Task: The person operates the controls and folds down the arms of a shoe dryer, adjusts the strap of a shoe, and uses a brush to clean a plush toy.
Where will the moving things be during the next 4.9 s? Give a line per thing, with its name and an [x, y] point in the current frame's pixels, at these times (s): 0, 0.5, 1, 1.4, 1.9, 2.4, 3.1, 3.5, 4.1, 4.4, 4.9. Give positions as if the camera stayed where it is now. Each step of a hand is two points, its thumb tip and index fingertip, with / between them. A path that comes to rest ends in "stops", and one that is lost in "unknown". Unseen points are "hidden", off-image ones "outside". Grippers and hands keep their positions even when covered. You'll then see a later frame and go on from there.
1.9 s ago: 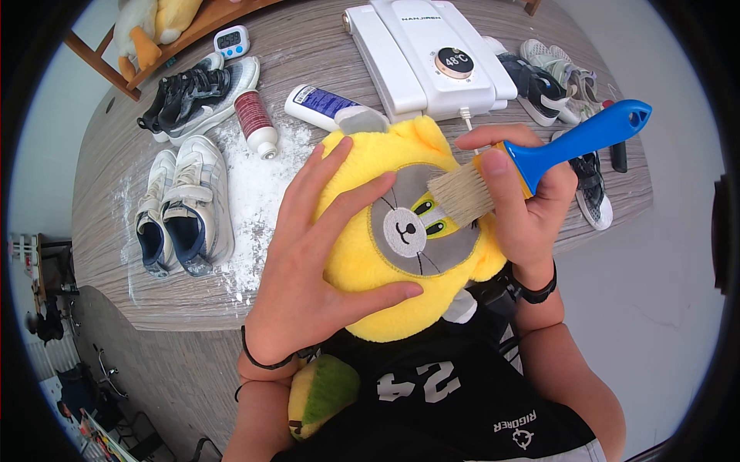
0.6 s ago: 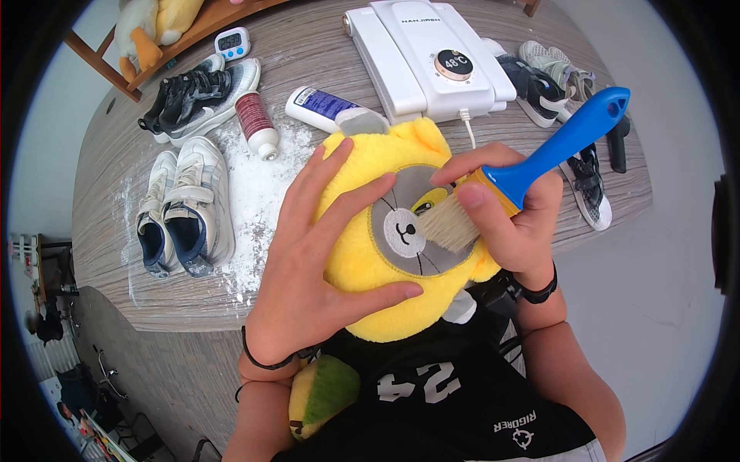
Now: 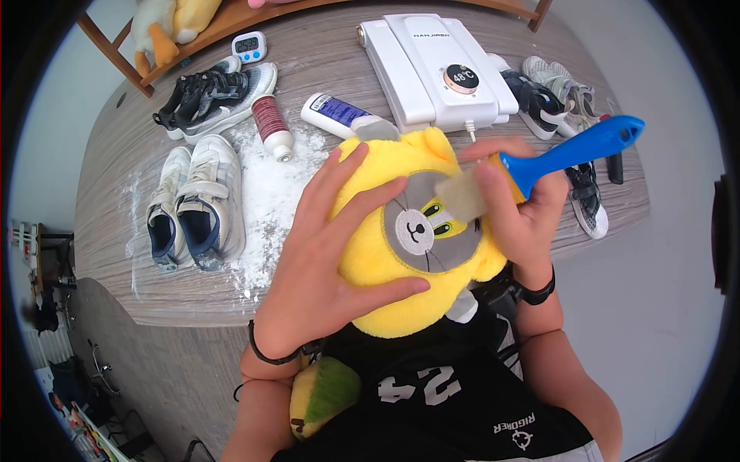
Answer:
blue-handled brush: [532, 170] [533, 231] [514, 311] [514, 302] [530, 295] [547, 278] [543, 280] [524, 304] [526, 300] [564, 244] [544, 273]
right hand: [472, 167]/[476, 152] [479, 213]/[484, 198] [444, 290]/[445, 272] [455, 284]/[457, 261] [472, 273]/[475, 254] [493, 249]/[500, 230] [487, 254]/[489, 238] [457, 285]/[459, 268] [464, 273]/[465, 256] [517, 218]/[516, 208] [485, 245]/[489, 230]

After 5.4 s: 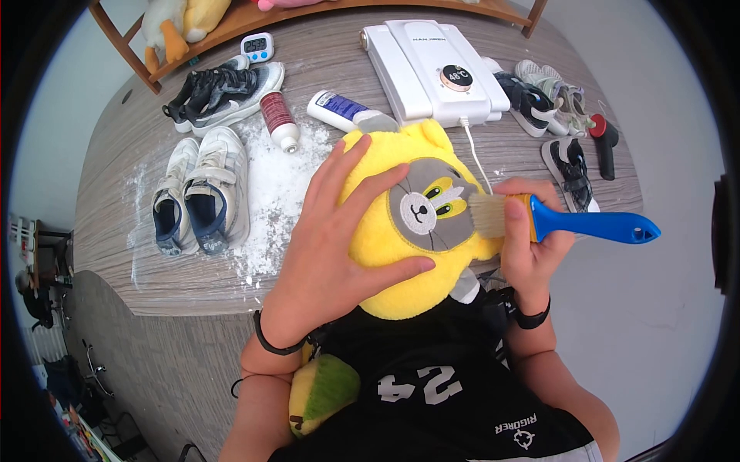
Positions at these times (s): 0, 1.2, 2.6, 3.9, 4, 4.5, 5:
yellow plush cat toy: [413, 216] [388, 189] [382, 174] [397, 161] [396, 160] [397, 167] [394, 171]
blue-handled brush: [553, 221] [536, 211] [518, 148] [469, 108] [469, 105] [454, 97] [443, 86]
left hand: [412, 264]/[403, 175] [372, 222]/[336, 133] [354, 175]/[312, 127] [358, 174]/[318, 124] [355, 174]/[317, 125] [354, 172]/[320, 127] [356, 168]/[320, 126]
right hand: [500, 203]/[498, 192] [487, 199]/[487, 190] [483, 148]/[470, 141] [450, 110]/[452, 111] [449, 109]/[451, 109] [443, 103]/[451, 110] [435, 99]/[454, 113]

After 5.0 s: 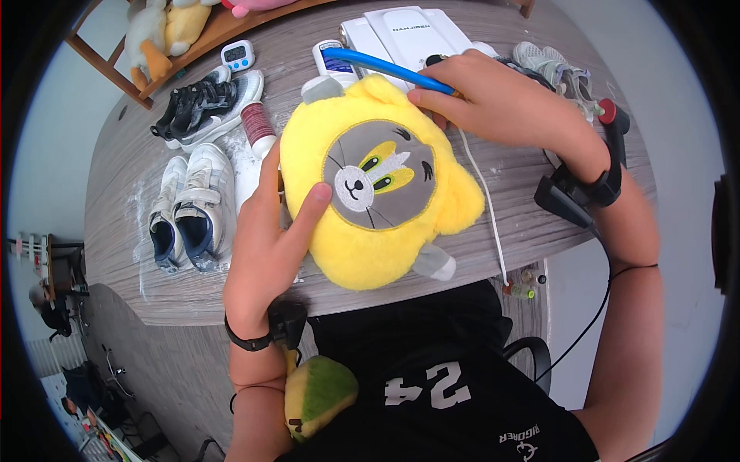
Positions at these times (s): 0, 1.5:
blue-handled brush: [423, 81] [452, 85]
left hand: [327, 184]/[292, 139] [337, 188]/[309, 146]
right hand: [414, 98]/[439, 109] [440, 88]/[442, 85]

